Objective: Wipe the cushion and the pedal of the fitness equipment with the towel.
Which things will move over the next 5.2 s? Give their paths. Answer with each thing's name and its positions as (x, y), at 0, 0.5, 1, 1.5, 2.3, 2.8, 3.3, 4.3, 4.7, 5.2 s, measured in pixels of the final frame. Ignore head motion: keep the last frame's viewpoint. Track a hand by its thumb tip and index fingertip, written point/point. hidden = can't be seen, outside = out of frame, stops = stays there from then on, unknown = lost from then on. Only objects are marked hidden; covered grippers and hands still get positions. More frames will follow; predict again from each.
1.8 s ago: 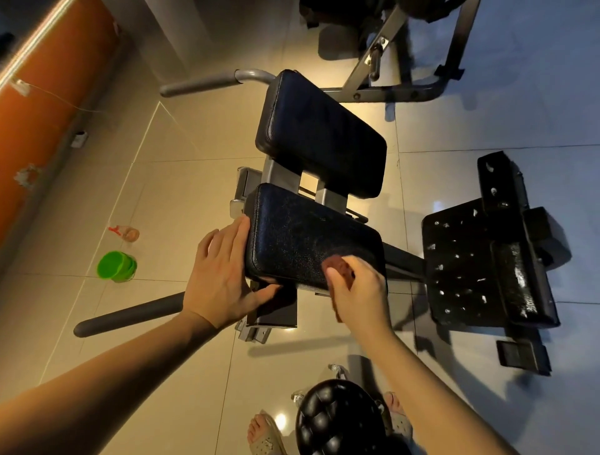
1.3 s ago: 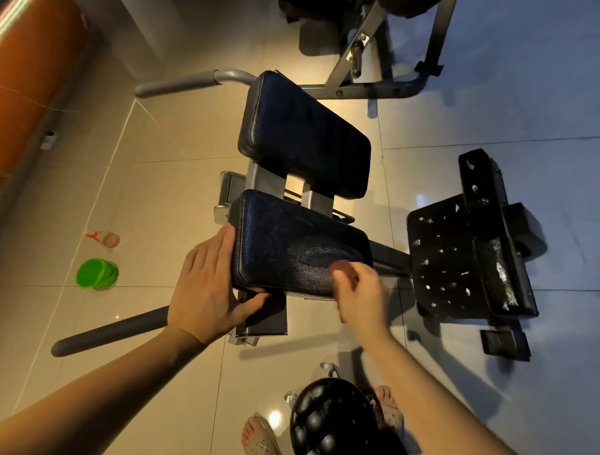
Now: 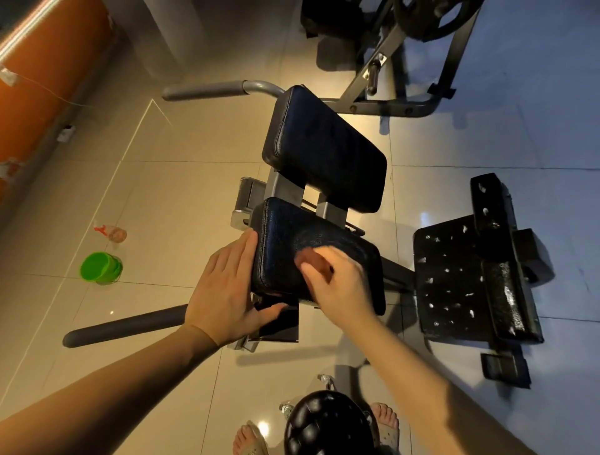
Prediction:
reddish-brown towel: (310, 260) (325, 266) (315, 259) (269, 220) (279, 224) (275, 221) (355, 268) (373, 267) (335, 262) (375, 236)
left hand: (287, 299)/(255, 233) (273, 277)/(257, 229) (258, 265)/(249, 218) (251, 269)/(248, 218) (249, 267)/(247, 219) stops
right hand: (305, 264)/(306, 259) (319, 268)/(323, 260) (310, 256)/(313, 248) (262, 227)/(262, 215) (276, 213)/(280, 208) (274, 211)/(279, 208) (352, 262)/(358, 264) (370, 265)/(374, 266) (330, 266)/(331, 258) (369, 238)/(375, 235)

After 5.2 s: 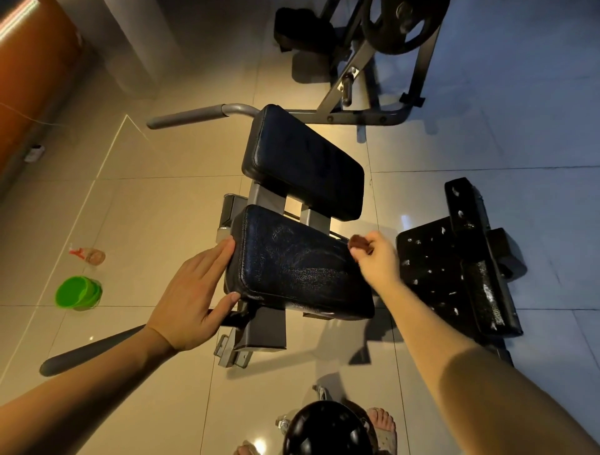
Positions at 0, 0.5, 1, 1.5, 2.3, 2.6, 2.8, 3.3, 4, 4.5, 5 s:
reddish-brown towel: (359, 245) (352, 258) (347, 294) (345, 250) (325, 265) (357, 255) (316, 272) (327, 270) (297, 241) (253, 258) (298, 238)
right hand: (354, 248)/(360, 244) (351, 250)/(357, 254) (354, 286)/(359, 286) (354, 240)/(361, 237) (322, 275)/(326, 268) (355, 262)/(351, 251) (330, 287)/(320, 273) (322, 282)/(327, 278) (297, 251)/(298, 248) (259, 272)/(258, 265) (300, 248)/(301, 243)

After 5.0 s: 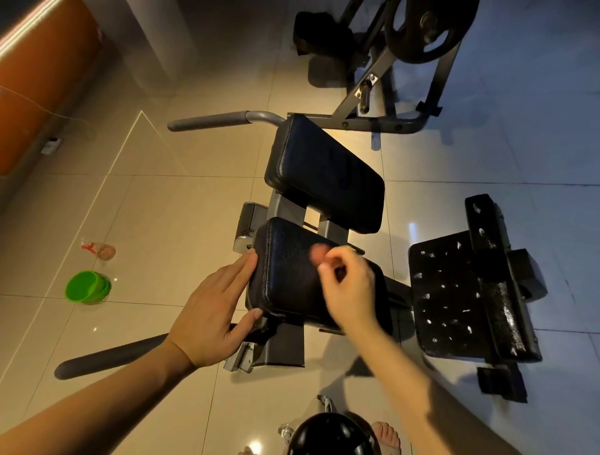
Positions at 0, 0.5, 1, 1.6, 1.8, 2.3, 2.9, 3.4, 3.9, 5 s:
reddish-brown towel: (322, 254) (351, 244) (303, 237) (357, 261) (324, 208) (285, 209) (330, 233) (385, 273) (393, 311) (392, 350)
left hand: (262, 303)/(255, 253) (262, 304)/(255, 254) (262, 304)/(253, 255) (260, 302)/(253, 254) (262, 301)/(256, 254) (302, 262)/(272, 251) (329, 273)/(299, 241) (383, 310)/(348, 267) (382, 336)/(359, 281) (358, 360)/(355, 318)
right hand: (323, 265)/(325, 260) (354, 234)/(361, 220) (300, 245)/(297, 225) (354, 262)/(351, 247) (326, 209)/(322, 190) (299, 212)/(281, 203) (337, 237)/(323, 232) (384, 268)/(377, 262) (391, 307)/(387, 295) (399, 337)/(402, 332)

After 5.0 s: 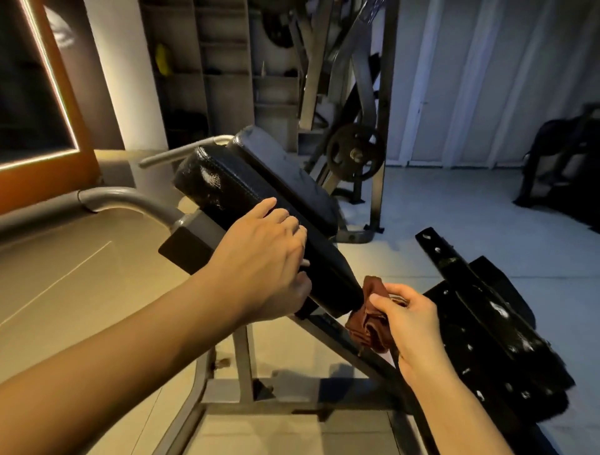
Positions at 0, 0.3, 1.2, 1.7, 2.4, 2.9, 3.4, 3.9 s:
reddish-brown towel: (369, 319) (337, 239) (271, 192) (331, 270) (341, 295) (335, 304) (316, 285) (313, 277)
left hand: (316, 266)/(309, 226) (269, 245)/(262, 208) (247, 252)/(229, 235) (247, 255)/(229, 238) (336, 274)/(331, 270) (309, 280)/(296, 276) (308, 281)/(311, 283) (286, 293)/(295, 294)
right hand: (373, 294)/(375, 283) (335, 233)/(335, 219) (275, 188)/(268, 169) (330, 254)/(319, 240) (355, 278)/(357, 265) (330, 330)/(336, 285) (325, 304)/(326, 281) (316, 288)/(323, 277)

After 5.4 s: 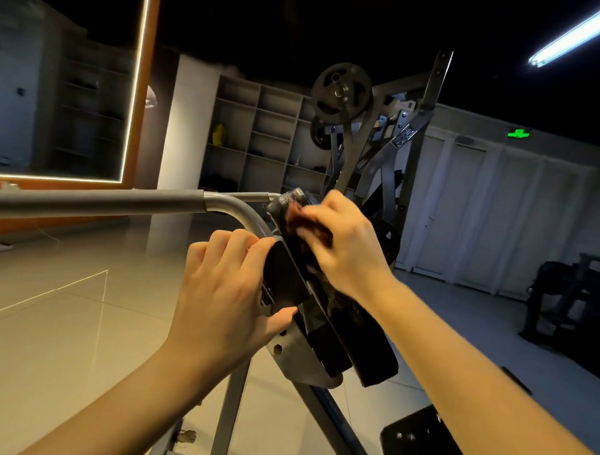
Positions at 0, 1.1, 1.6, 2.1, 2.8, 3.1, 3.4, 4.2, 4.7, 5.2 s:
reddish-brown towel: (296, 216) (292, 213) (309, 235) (360, 327) (331, 271) (382, 379) (308, 223) (334, 300) (295, 211) (322, 247)
right hand: (303, 229)/(303, 210) (299, 223)/(304, 206) (316, 244)/(318, 229) (361, 333)/(363, 317) (328, 267)/(337, 260) (376, 378)/(383, 367) (308, 230)/(316, 219) (339, 308)/(342, 289) (302, 219)/(306, 203) (328, 252)/(331, 240)

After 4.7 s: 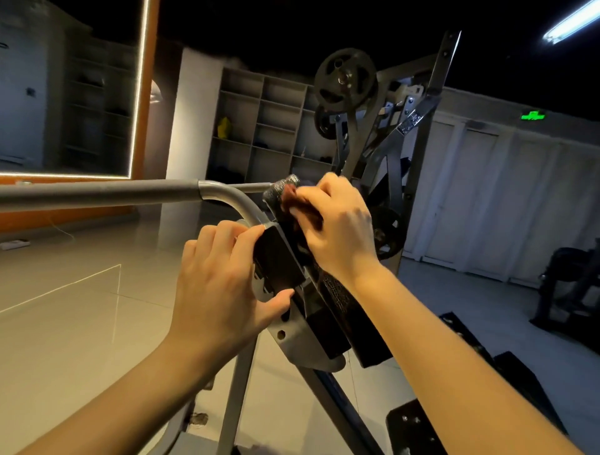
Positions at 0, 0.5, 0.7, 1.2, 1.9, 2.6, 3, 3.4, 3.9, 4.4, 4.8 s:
reddish-brown towel: (291, 198) (318, 233) (329, 277) (294, 194) (294, 225) (337, 301) (284, 192) (334, 294) (370, 361) (366, 337) (337, 274)
right hand: (298, 206)/(302, 190) (324, 238)/(327, 226) (334, 285)/(339, 270) (301, 198)/(303, 188) (301, 235)/(298, 221) (343, 307)/(336, 293) (292, 198)/(293, 186) (339, 293)/(339, 289) (373, 366)/(371, 352) (365, 339)/(369, 324) (339, 268)/(346, 263)

